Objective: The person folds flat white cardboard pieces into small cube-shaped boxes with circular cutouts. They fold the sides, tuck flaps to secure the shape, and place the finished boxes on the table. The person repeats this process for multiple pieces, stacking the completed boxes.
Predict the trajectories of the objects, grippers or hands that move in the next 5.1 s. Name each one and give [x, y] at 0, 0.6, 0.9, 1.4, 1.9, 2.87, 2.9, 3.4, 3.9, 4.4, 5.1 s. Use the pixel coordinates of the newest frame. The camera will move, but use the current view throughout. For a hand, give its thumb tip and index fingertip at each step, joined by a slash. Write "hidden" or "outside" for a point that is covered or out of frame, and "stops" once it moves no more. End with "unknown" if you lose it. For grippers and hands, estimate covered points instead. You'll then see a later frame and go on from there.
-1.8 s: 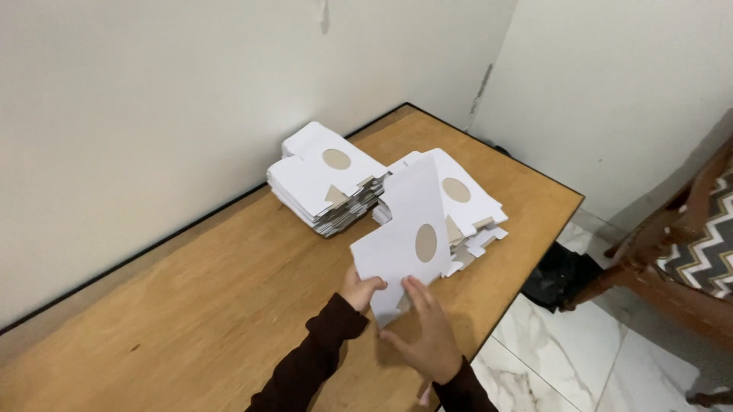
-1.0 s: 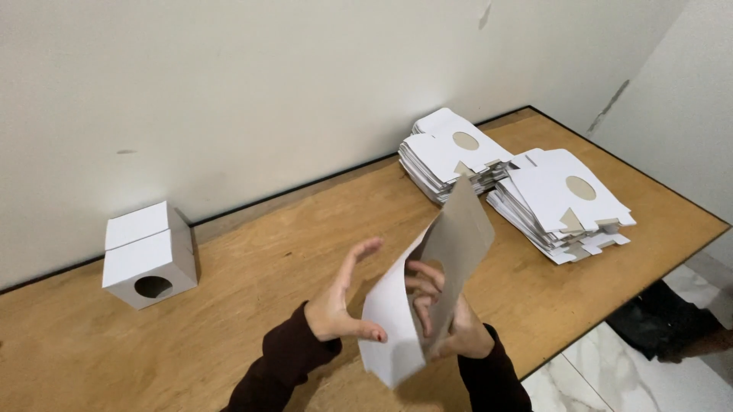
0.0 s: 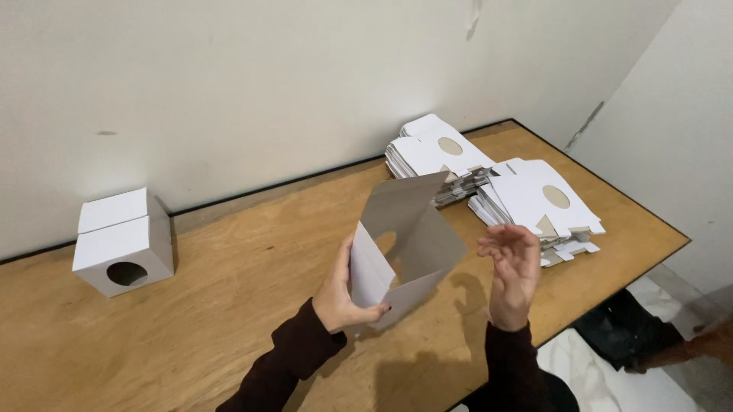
white cardboard box with round cutout: [403, 261] [388, 260] [377, 254] [342, 227] [341, 262] [346, 281] [346, 281] [347, 280] [339, 280] [358, 295] [356, 282]
left hand: [388, 307]/[363, 231] [399, 302]/[369, 232] [391, 290]/[357, 235] [352, 263]/[308, 218] [330, 314]/[306, 234] [345, 277]/[344, 261] [342, 274]/[342, 259] [334, 270]/[336, 258] [327, 266]/[326, 265] [292, 257]/[357, 254] [352, 283]/[363, 264]
right hand: [487, 258]/[492, 229] [406, 274]/[391, 258] [375, 290]/[372, 294] [335, 256]/[347, 257] [390, 240]/[370, 209] [354, 277]/[365, 234] [356, 273]/[366, 237] [376, 247]/[378, 254] [368, 256]/[364, 251] [387, 253]/[375, 243] [368, 273]/[359, 258]

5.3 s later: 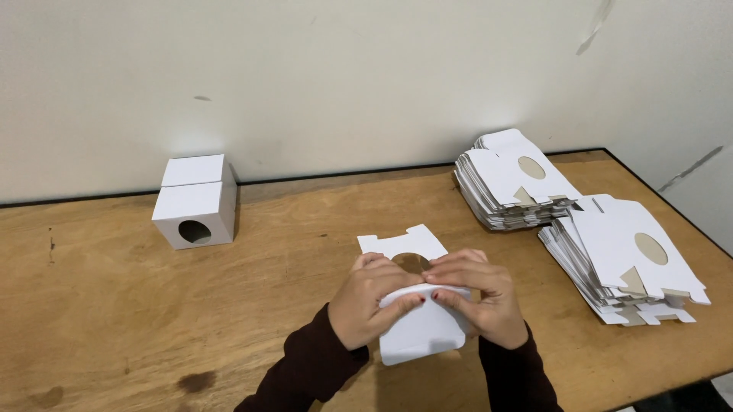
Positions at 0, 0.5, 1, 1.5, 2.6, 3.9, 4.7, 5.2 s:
white cardboard box with round cutout: [417, 300] [426, 325] [426, 309] [445, 316] [433, 316] [439, 245] [435, 246] [424, 248]
left hand: [420, 295]/[427, 286] [402, 296]/[428, 286] [423, 309]/[426, 269] [413, 250]/[420, 253] [410, 249]/[422, 252] [460, 303]/[418, 204] [437, 296]/[405, 199] [427, 286]/[405, 207]
right hand: [431, 297]/[428, 281] [444, 280]/[428, 282] [447, 235]/[434, 243] [481, 265]/[463, 248] [454, 246]/[446, 255] [594, 223]/[565, 208] [473, 317]/[467, 258] [476, 283]/[456, 243]

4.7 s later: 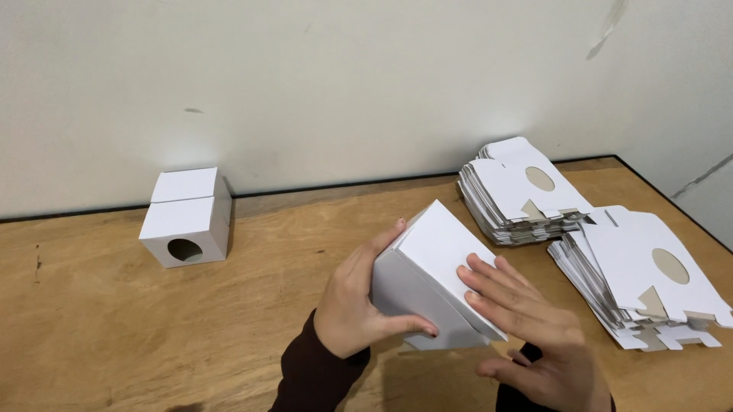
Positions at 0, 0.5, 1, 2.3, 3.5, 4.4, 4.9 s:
white cardboard box with round cutout: [433, 280] [421, 281] [419, 280] [427, 267] [391, 308] [385, 310] [383, 315]
left hand: [436, 337]/[399, 226] [424, 324]/[401, 231] [428, 320]/[403, 235] [363, 284]/[389, 208] [365, 270]/[353, 264] [359, 279]/[347, 299] [358, 298]/[347, 323]
right hand: [475, 366]/[468, 297] [479, 326]/[456, 278] [442, 323]/[445, 268] [473, 255]/[458, 235] [417, 297]/[428, 293] [416, 287]/[424, 302] [412, 299]/[425, 315]

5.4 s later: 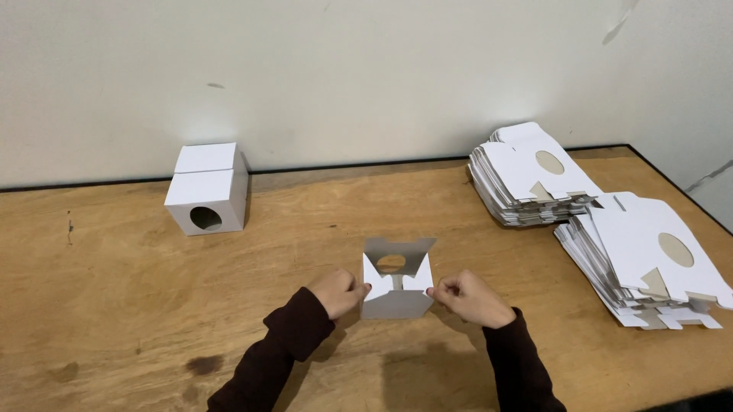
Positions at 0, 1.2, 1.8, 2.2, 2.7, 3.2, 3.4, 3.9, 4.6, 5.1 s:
white cardboard box with round cutout: [397, 286] [396, 288] [393, 315] [411, 320] [406, 281] [410, 282] [409, 287] [405, 282] [421, 266] [365, 277]
left hand: [367, 280]/[353, 303] [392, 306]/[390, 304] [378, 287]/[368, 296] [402, 298]/[393, 272] [402, 292]/[396, 279] [410, 307]/[406, 296] [405, 304]/[410, 297] [397, 299]/[388, 294] [407, 279]/[400, 272] [363, 305]/[358, 277]
right hand: [434, 290]/[444, 303] [407, 308]/[417, 315] [434, 293]/[420, 296] [413, 271]/[403, 272] [435, 297]/[438, 278] [429, 307]/[425, 303] [424, 307]/[430, 314] [432, 294]/[437, 277] [430, 271]/[446, 256] [417, 281]/[412, 252]

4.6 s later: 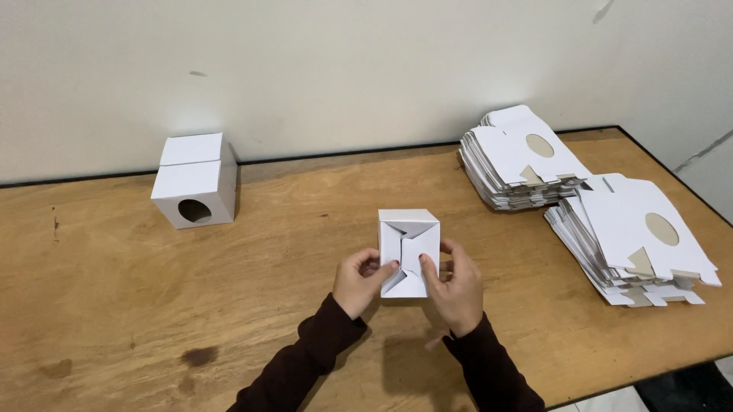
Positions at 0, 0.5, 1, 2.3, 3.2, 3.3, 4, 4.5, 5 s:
white cardboard box with round cutout: [409, 254] [363, 264] [195, 247] hidden [185, 230] stops
white cardboard box with round cutout: [644, 231] [644, 231] hidden [654, 247] [456, 312] [425, 329] [423, 285] [429, 276] [411, 272]
left hand: [399, 267]/[393, 260] [356, 294]/[350, 266] [224, 281]/[224, 272] [569, 254]/[563, 259] [376, 339]/[399, 228] [379, 335]/[400, 232] [373, 272]/[382, 271] [396, 314]/[386, 229] [356, 293]/[391, 242]
right hand: [422, 258]/[437, 243] [409, 268]/[404, 240] [232, 275]/[242, 219] [566, 284]/[599, 275] [447, 354]/[454, 327] [443, 366]/[446, 335] [497, 257]/[483, 264] [475, 256]/[465, 234] [451, 250]/[439, 246]

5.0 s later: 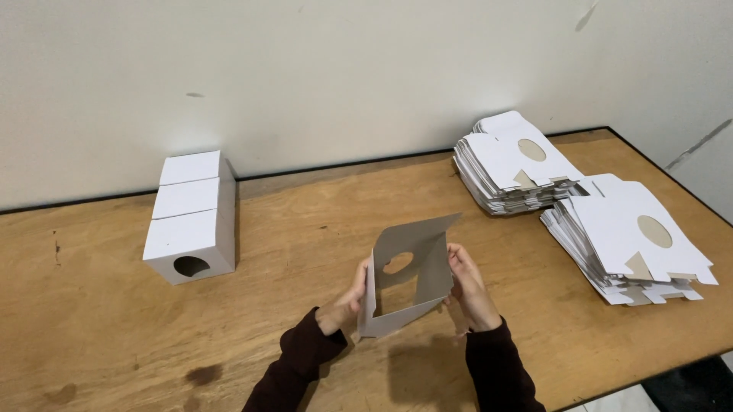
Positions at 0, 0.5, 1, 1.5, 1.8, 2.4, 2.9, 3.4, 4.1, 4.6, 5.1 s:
white cardboard box with round cutout: [407, 284] [401, 288] [401, 287] [398, 286] [394, 294] [387, 274] [393, 288] [417, 315] [407, 308] [423, 263] [417, 223]
left hand: [356, 305]/[388, 252] [373, 277]/[360, 243] [386, 287]/[354, 240] [373, 266]/[354, 264] [361, 266]/[354, 283] [362, 279]/[347, 293] [375, 280]/[344, 256] [403, 242]/[404, 230] [406, 244]/[408, 245] [403, 331]/[379, 197] [454, 277]/[378, 193]
right hand: [448, 258]/[436, 254] [438, 268]/[437, 238] [408, 283]/[436, 233] [425, 263]/[436, 282] [431, 266]/[435, 284] [421, 274]/[428, 271] [439, 285]/[441, 292] [448, 235]/[447, 213] [423, 252]/[429, 248] [549, 203]/[546, 214] [462, 261]/[458, 234]

